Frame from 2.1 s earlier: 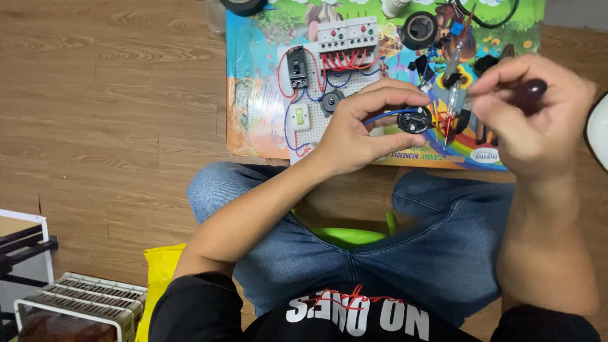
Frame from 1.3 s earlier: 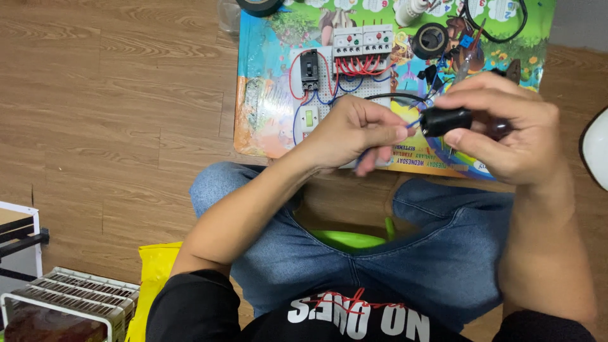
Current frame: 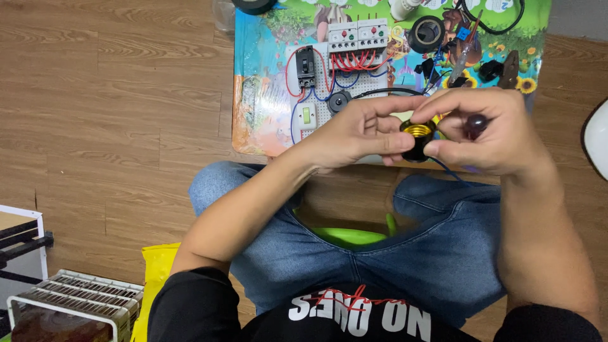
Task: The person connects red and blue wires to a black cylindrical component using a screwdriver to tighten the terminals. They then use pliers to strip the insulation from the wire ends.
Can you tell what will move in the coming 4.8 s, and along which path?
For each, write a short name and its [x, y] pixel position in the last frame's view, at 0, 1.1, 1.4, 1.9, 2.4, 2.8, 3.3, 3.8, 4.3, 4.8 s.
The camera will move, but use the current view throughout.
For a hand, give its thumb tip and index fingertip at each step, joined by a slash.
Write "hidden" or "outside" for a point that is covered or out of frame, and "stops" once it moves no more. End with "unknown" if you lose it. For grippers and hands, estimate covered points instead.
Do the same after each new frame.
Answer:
black cylindrical lamp socket: [417, 139] [407, 132] [410, 139] [405, 141] [406, 152] stops
red-handled screwdriver: [474, 127] [488, 122] [493, 119] [558, 100] [506, 107] [498, 105] [489, 100] [491, 100] [486, 100] [489, 103]
short blue wire: [450, 171] [469, 94] [470, 94] [449, 111] [451, 136] [448, 135] [437, 128] [438, 130] stops
left hand: [409, 144]/[428, 104] [413, 161]/[428, 108] [417, 166]/[425, 120] [414, 158]/[427, 128] [414, 172]/[428, 141] [415, 173]/[429, 144] [414, 168]/[425, 133] [413, 169]/[425, 137] [413, 171]/[426, 140] [414, 171]/[426, 141]
right hand: [426, 147]/[420, 118] [438, 106]/[438, 111] [443, 107]/[441, 108] [604, 92]/[565, 75] [553, 88]/[545, 64] [541, 84]/[542, 60] [510, 76]/[561, 30] [542, 79]/[565, 41] [546, 78]/[575, 34] [535, 81]/[569, 48]

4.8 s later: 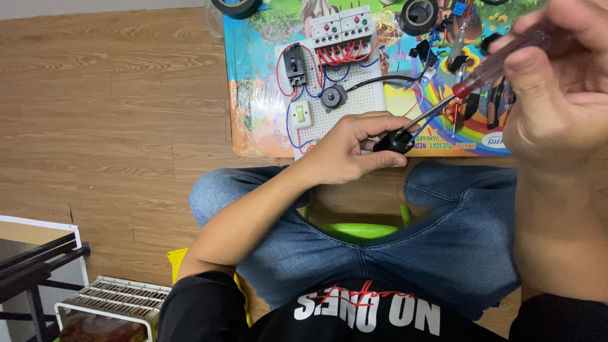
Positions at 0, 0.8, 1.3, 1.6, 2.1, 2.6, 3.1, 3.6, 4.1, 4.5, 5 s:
black cylindrical lamp socket: [394, 143] [395, 143] [394, 142] [394, 142] [381, 139] [367, 134] [363, 127] [360, 121] hidden hidden hidden
red-handled screwdriver: [472, 84] [473, 83] [472, 83] [477, 80] [503, 76] [518, 126] [514, 131] [496, 126] [466, 117] [453, 114] [451, 128]
short blue wire: [430, 118] [431, 118] [431, 118] [436, 116] [424, 112] [393, 103] [382, 98] [376, 97] [362, 88] stops
short red wire: hidden hidden hidden hidden hidden hidden [424, 95] [440, 100] [434, 89] [394, 131] [399, 125]
left hand: [404, 162]/[415, 129] [404, 163]/[417, 129] [406, 162]/[417, 130] [404, 162]/[411, 129] [392, 156]/[402, 130] [372, 149]/[379, 127] [363, 137]/[372, 118] [370, 136]/[364, 104] [368, 121]/[387, 112] [386, 135]/[388, 125] [387, 134]/[391, 124]
right hand: [518, 54]/[552, 13] [519, 54]/[555, 11] [522, 55]/[554, 5] [524, 52]/outside [585, 27]/[598, 3] [438, 113]/[442, 114] [436, 112]/[442, 106] [442, 99]/[451, 98] [427, 102]/[432, 105] [404, 111]/[404, 108] [404, 126]/[410, 119]

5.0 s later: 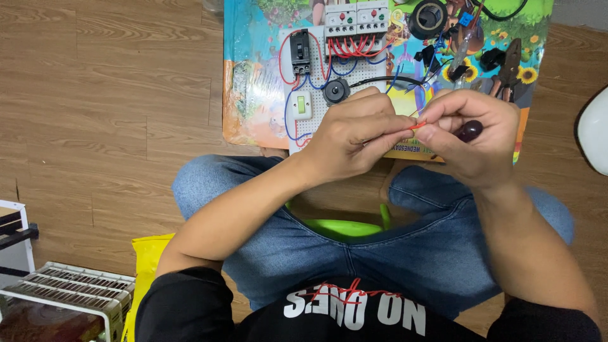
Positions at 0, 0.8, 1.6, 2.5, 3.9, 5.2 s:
black cylindrical lamp socket: hidden hidden hidden [363, 119] [380, 129] [383, 135]
red-handled screwdriver: [465, 133] [460, 129] [453, 137] [559, 130] [488, 184] [438, 222]
short blue wire: [393, 81] [393, 81] [393, 81] [393, 81] [436, 76] [443, 88]
short red wire: [417, 125] [407, 120] [385, 151] [520, 93] [444, 159] [405, 188]
left hand: [407, 133]/[415, 123] [410, 128]/[410, 121] [403, 131]/[403, 135] [362, 140]/[358, 108] [399, 144]/[403, 111] [387, 151]/[406, 118]
right hand: [418, 126]/[424, 121] [412, 116]/[416, 113] [405, 106]/[412, 108] [512, 96]/[523, 89] [429, 152]/[436, 149] [397, 190]/[406, 181]

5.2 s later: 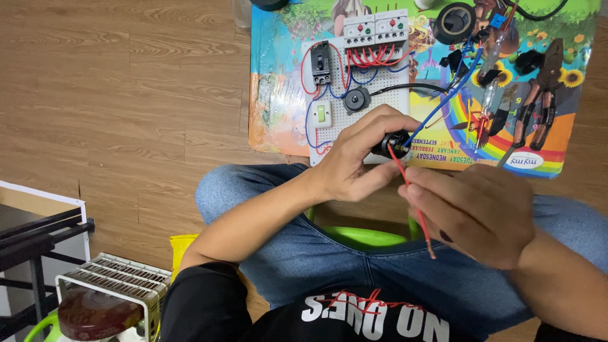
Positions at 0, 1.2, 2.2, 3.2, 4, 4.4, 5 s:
black cylindrical lamp socket: [392, 144] [395, 145] [395, 141] [394, 143] [420, 151] [418, 148] [385, 105]
red-handled screwdriver: [447, 235] [431, 206] [428, 203] [512, 176] [574, 198] [564, 200] [484, 107]
short blue wire: [447, 98] [430, 88] [421, 83] [418, 90] [461, 107] [461, 101] [418, 54]
short red wire: [412, 198] [431, 201] [420, 196] [414, 197] [433, 201] [433, 199] [405, 147]
left hand: [397, 160]/[416, 127] [391, 161]/[408, 124] [388, 155]/[408, 119] [391, 152]/[413, 128] [418, 160]/[435, 141] [417, 157]/[434, 138] [385, 113]/[398, 92]
right hand: [405, 199]/[412, 191] [405, 168]/[413, 161] [397, 166]/[409, 163] [501, 160]/[477, 157] [554, 192]/[590, 190] [547, 198]/[585, 194] [527, 114]/[560, 67]

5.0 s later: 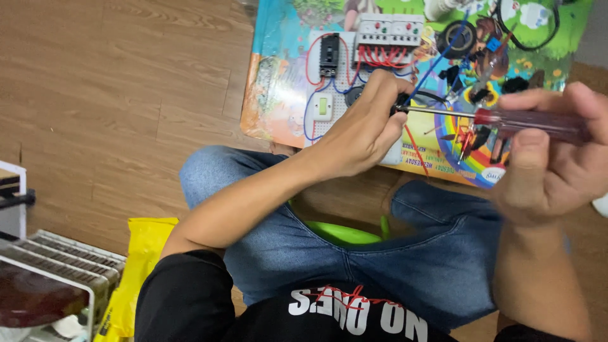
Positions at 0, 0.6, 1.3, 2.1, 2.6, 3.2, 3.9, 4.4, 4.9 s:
black cylindrical lamp socket: [401, 104] [389, 99] [388, 102] [393, 104] [392, 104] [389, 102] [395, 107] stops
red-handled screwdriver: [496, 119] [482, 127] [474, 135] [482, 131] [478, 131] [478, 130] [476, 136] [462, 145] [468, 141]
short blue wire: [439, 59] [432, 61] [429, 67] [436, 70] [433, 70] [430, 70] [447, 73] [441, 70] [441, 69]
short red wire: [415, 147] [394, 146] [392, 147] [397, 150] [396, 149] [394, 148] [403, 142] [404, 137] [407, 137]
left hand: [403, 112]/[413, 93] [387, 112]/[399, 94] [387, 113]/[399, 99] [393, 115]/[404, 101] [389, 115]/[400, 98] [387, 114]/[398, 98] [393, 117]/[406, 98] [390, 115]/[401, 97] [394, 111]/[403, 96]
right hand: [534, 130]/[574, 90] [511, 144]/[534, 131] [475, 150]/[497, 126] [493, 151]/[528, 118] [494, 150]/[510, 123] [492, 144]/[521, 121] [489, 149]/[514, 136] [464, 159]/[494, 142] [474, 160]/[501, 143]

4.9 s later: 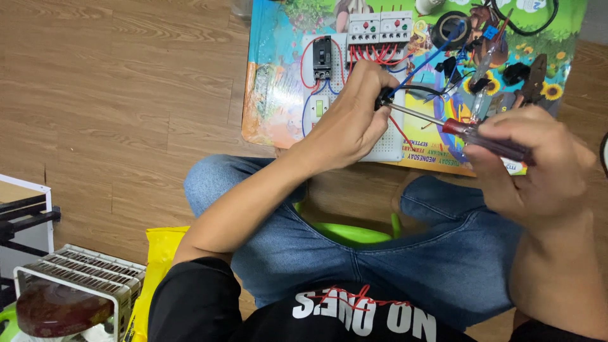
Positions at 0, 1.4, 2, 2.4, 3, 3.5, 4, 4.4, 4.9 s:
black cylindrical lamp socket: [385, 98] [376, 97] [378, 97] [387, 78] [405, 110] [384, 81] [381, 69] [383, 74] [383, 65]
red-handled screwdriver: [461, 130] [453, 131] [456, 129] [575, 102] [503, 117] [537, 69] [429, 133] [418, 127] [407, 124]
short blue wire: [427, 60] [418, 57] [421, 58] [404, 52] [389, 77] hidden hidden hidden [342, 29]
short red wire: [399, 130] [394, 125] [395, 124] [425, 113] [473, 126] [369, 24] [361, 19] [366, 14] [347, 5]
left hand: [384, 106]/[392, 90] [377, 107]/[386, 84] [378, 106]/[386, 83] [389, 88]/[404, 56] [410, 137]/[419, 95] [375, 58]/[394, 67] [364, 49]/[393, 56] [369, 54]/[397, 65] [369, 56]/[386, 41]
right hand: [468, 149]/[495, 129] [469, 143]/[487, 126] [472, 136]/[489, 124] [596, 132]/[568, 119] [441, 131]/[443, 119] [521, 78]/[510, 65] [431, 136]/[435, 119] [421, 131]/[425, 115] [406, 129]/[415, 110]

